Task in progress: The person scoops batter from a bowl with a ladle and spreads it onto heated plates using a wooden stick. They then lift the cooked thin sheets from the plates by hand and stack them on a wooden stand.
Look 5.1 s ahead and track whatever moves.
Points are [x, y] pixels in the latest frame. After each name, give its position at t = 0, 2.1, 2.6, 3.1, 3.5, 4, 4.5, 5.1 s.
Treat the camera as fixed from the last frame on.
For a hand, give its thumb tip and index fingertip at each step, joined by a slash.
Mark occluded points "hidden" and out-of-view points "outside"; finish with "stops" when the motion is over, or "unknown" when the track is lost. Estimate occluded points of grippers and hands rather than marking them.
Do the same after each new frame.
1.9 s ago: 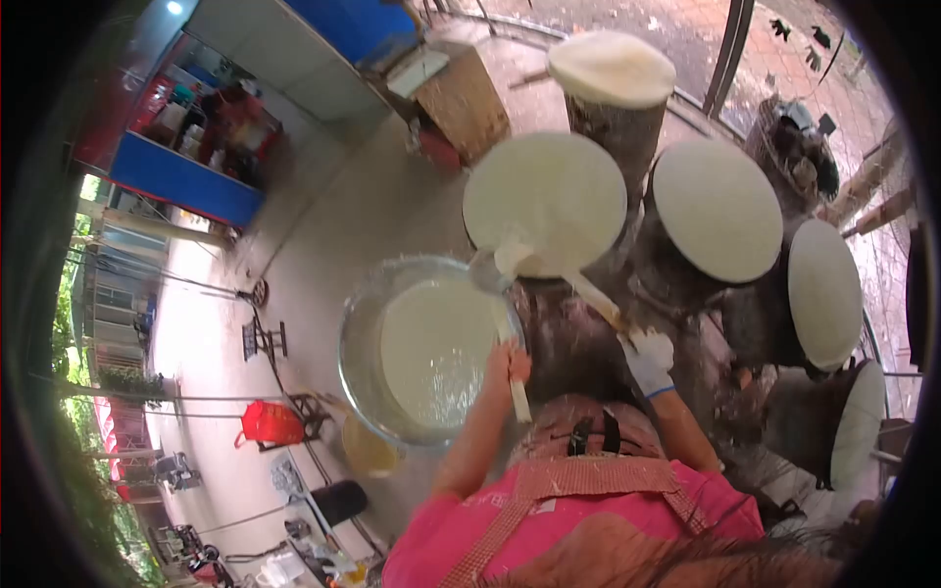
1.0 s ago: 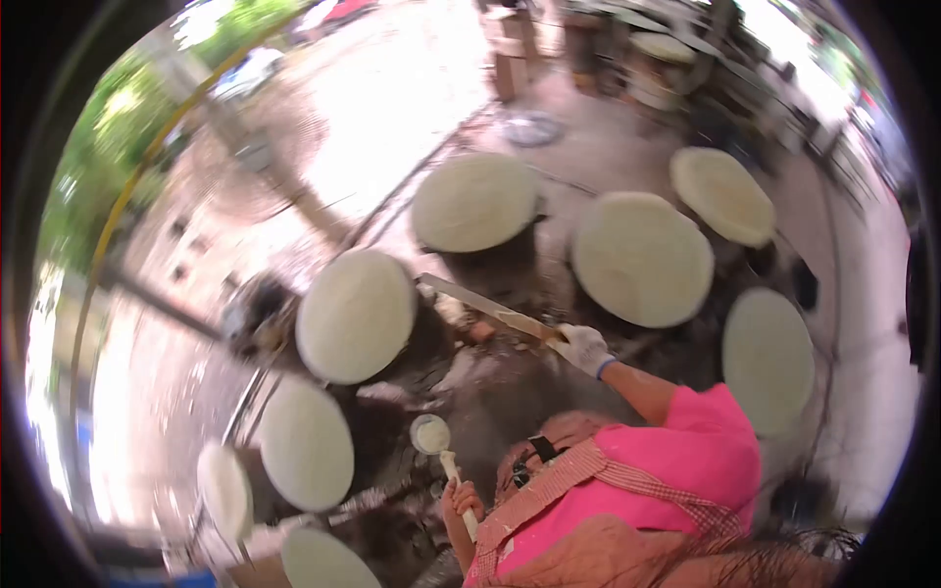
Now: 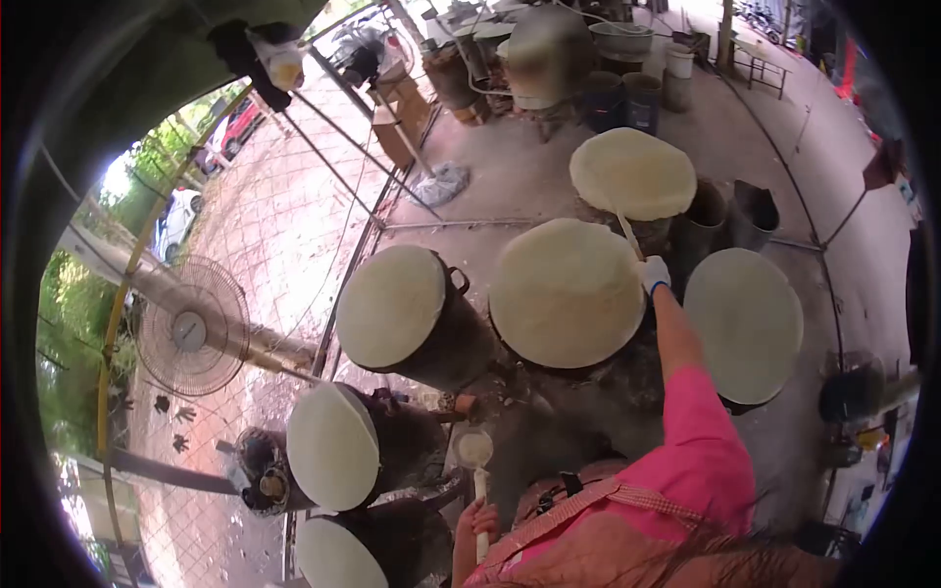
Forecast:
ladle with a pale handle: [479, 473] [473, 471] [542, 583] outside outside hidden hidden [493, 462]
flat wooden spreading stick: [628, 232] [298, 312] [384, 506] outside outside hidden outside [592, 421]
thin round cooked sheet: [566, 293] [634, 174] stops
left hand: [478, 499]/[473, 516] [474, 501]/[469, 515] [567, 586]/outside outside outside unknown
right hand: [636, 265]/[643, 265] [356, 281]/[386, 272] [423, 486]/[415, 467] outside outside outside outside [668, 420]/[674, 408]

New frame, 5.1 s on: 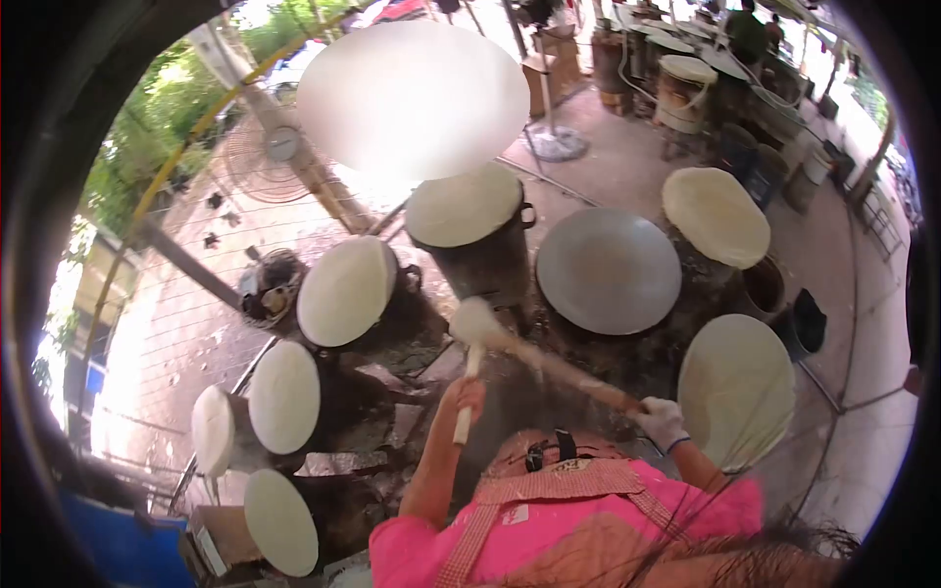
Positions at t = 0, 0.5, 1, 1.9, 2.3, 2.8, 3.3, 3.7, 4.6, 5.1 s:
ladle with a pale handle: [473, 350] [607, 247] [586, 173] [513, 280] [514, 283] [478, 311] [466, 336] [454, 356] [432, 360] [415, 337]
flat wooden spreading stick: [570, 375] [646, 289] [662, 267] [628, 267] [665, 252] [613, 243] [600, 259] [581, 252] [649, 347] [598, 334]
left hand: [472, 376]/[462, 388] [602, 271]/[602, 254] [569, 218]/[571, 186] [487, 321]/[493, 295] [492, 326]/[492, 304] [478, 349]/[475, 333] [468, 372]/[465, 361] [461, 391]/[454, 383] [424, 391]/[422, 387] [387, 381]/[382, 392]
right hand: [631, 415]/[642, 410] [649, 355]/[656, 350] [653, 314]/[656, 311] [642, 309]/[643, 307] [662, 283]/[661, 286] [653, 280]/[651, 281] [650, 288]/[648, 287] [644, 273]/[640, 272] [659, 420]/[661, 417] [576, 379]/[583, 380]

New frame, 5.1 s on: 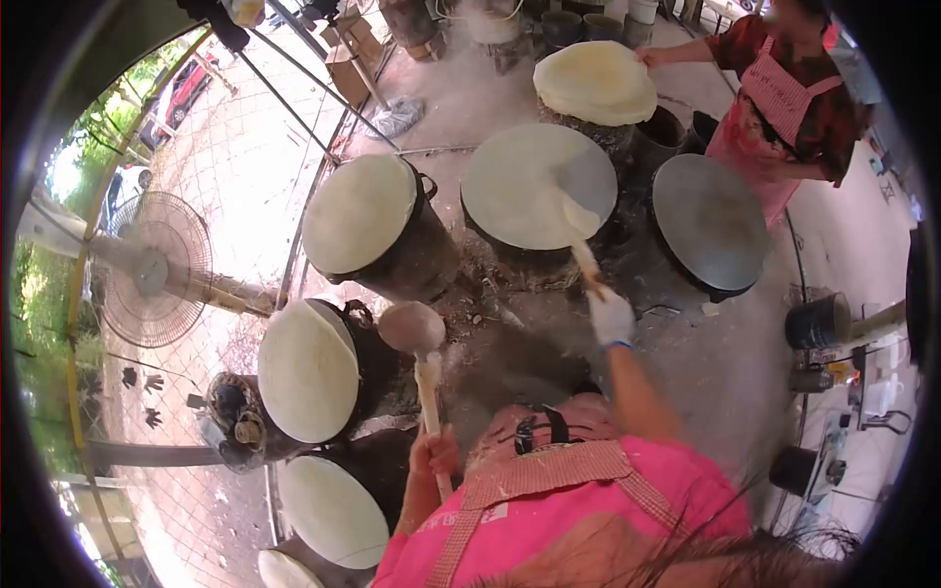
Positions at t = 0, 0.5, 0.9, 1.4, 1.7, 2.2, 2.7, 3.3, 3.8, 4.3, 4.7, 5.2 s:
ladle with a pale handle: [422, 366] [441, 358] [461, 358] [475, 338] [474, 354] [456, 353] [459, 292] [513, 235] [474, 309] [438, 462] [448, 489] [480, 487]
flat wooden spreading stick: [578, 245] [545, 236] [555, 245] [613, 216] [601, 163] [569, 209] [608, 182] [573, 232] [500, 248] [373, 337] [367, 409] [332, 433]
left hand: [430, 428]/[434, 442] [451, 416]/[448, 430] [465, 396]/[459, 413] [484, 382]/[474, 398] [490, 394]/[480, 408] [461, 389]/[452, 404] [461, 317]/[455, 331] [520, 257]/[519, 270] [483, 340]/[492, 351] [456, 473]/[465, 475] [476, 498]/[490, 510] [506, 481]/[524, 481]
right hand: [587, 297]/[591, 294] [577, 273]/[580, 270] [592, 274]/[596, 274] [627, 251]/[629, 253] [607, 191]/[607, 193] [601, 251]/[597, 250] [633, 219]/[637, 219] [611, 281]/[617, 279] [566, 285]/[565, 272] [419, 325]/[416, 313] [345, 344]/[337, 350] [291, 360]/[287, 361]

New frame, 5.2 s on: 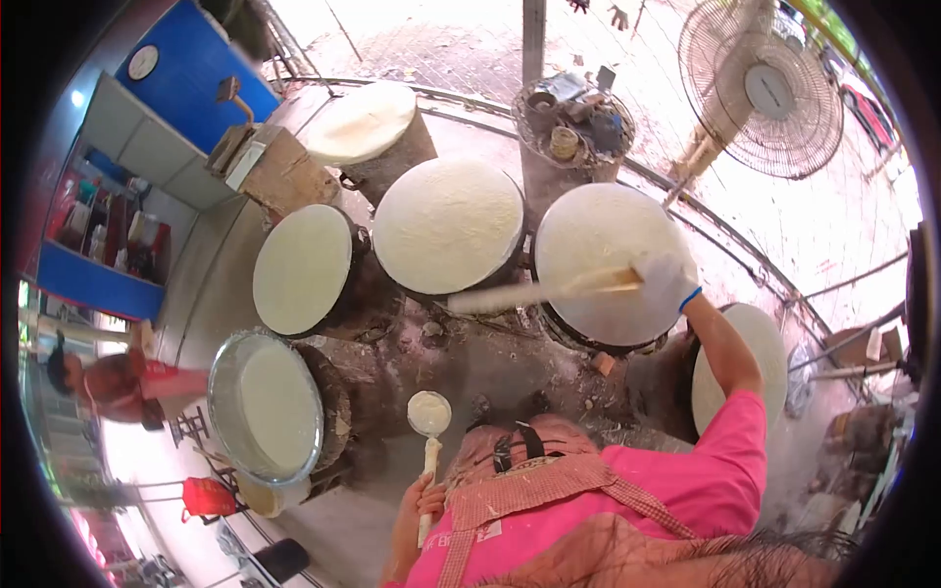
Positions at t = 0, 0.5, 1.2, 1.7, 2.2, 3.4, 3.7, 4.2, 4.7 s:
ladle with a pale handle: [431, 444] [379, 428] [320, 392] [308, 374] [276, 391] [122, 426] [144, 401] [204, 411] [286, 462]
flat wooden spreading stick: [544, 291] [502, 83] [268, 39] [414, 96] [330, 126] [174, 375] [195, 375] [258, 407] [344, 493]
thin round cooked sheet: [610, 262] [589, 133] [348, 87] [363, 125] stops
left hand: [428, 473]/[422, 493] [383, 456]/[378, 473] [332, 415]/[334, 428] [314, 385]/[322, 387] [290, 418]/[293, 407] [138, 450]/[138, 441] [168, 437]/[166, 430] [212, 431]/[210, 443] [281, 463]/[281, 472]
right hand: [643, 280]/[643, 273] [621, 89]/[618, 76] [308, 37]/[316, 34] [403, 115]/[407, 118] [368, 152]/[377, 150] [210, 393]/[209, 378] [238, 404]/[241, 395] [284, 432]/[294, 427] [373, 538]/[388, 533]

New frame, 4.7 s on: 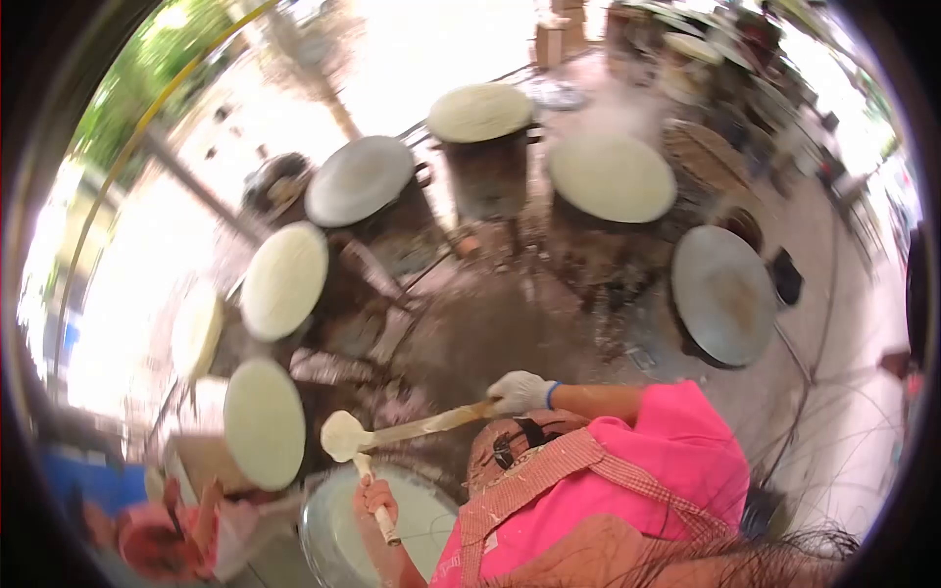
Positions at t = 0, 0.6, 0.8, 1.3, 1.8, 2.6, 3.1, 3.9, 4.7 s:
ladle with a pale handle: [359, 460] [741, 253] [740, 270] [757, 197] [652, 254] [633, 261] [577, 299] [555, 319] [529, 319]
flat wooden spreading stick: [426, 425] [772, 348] [760, 325] [771, 317] [744, 284] [765, 313] [754, 258] [732, 235] [733, 393]
left hand: [364, 474]/[368, 473] [718, 277]/[716, 275] [724, 284]/[732, 267] [727, 237]/[736, 210] [620, 283]/[633, 257] [616, 304]/[615, 271] [568, 339]/[561, 315] [554, 358]/[548, 340] [520, 353]/[518, 340]
right hand: [493, 414]/[499, 404] [751, 418]/[752, 416] [739, 395]/[744, 393] [745, 357]/[744, 357] [736, 335]/[739, 333] [763, 343]/[760, 339] [768, 319]/[762, 319] [762, 306]/[759, 303] [758, 441]/[753, 435]

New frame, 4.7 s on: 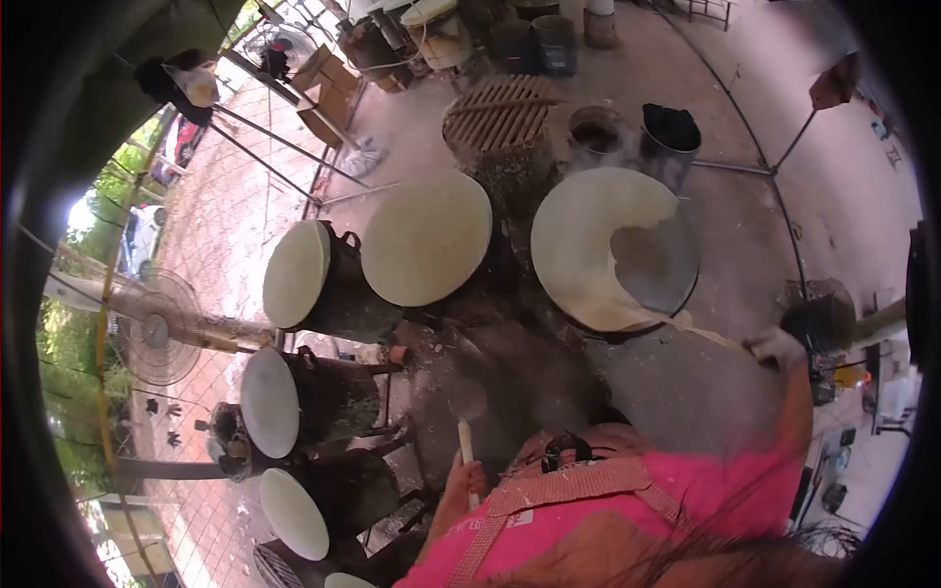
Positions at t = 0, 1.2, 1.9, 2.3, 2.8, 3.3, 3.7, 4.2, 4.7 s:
ladle with a pale handle: [465, 428] [471, 424] [517, 399] [504, 409] [481, 407] [498, 354] [559, 292] [505, 347] [443, 541]
flat wooden spreading stick: [691, 329] [610, 348] [645, 331] [691, 223] [635, 300] [655, 276] [685, 318] [558, 311] [403, 447]
left hand: [478, 461]/[471, 448] [463, 464]/[455, 480] [503, 442]/[495, 455] [503, 449]/[493, 461] [478, 444]/[465, 454] [493, 382]/[482, 397] [577, 317]/[565, 316] [504, 373]/[503, 388] [471, 540]/[473, 538]
right hand: [747, 353]/[738, 347] [636, 383]/[643, 376] [670, 369]/[672, 363] [693, 277]/[689, 277] [652, 348]/[649, 347] [691, 319]/[695, 318] [684, 364]/[688, 363] [613, 385]/[621, 378] [474, 422]/[473, 414]

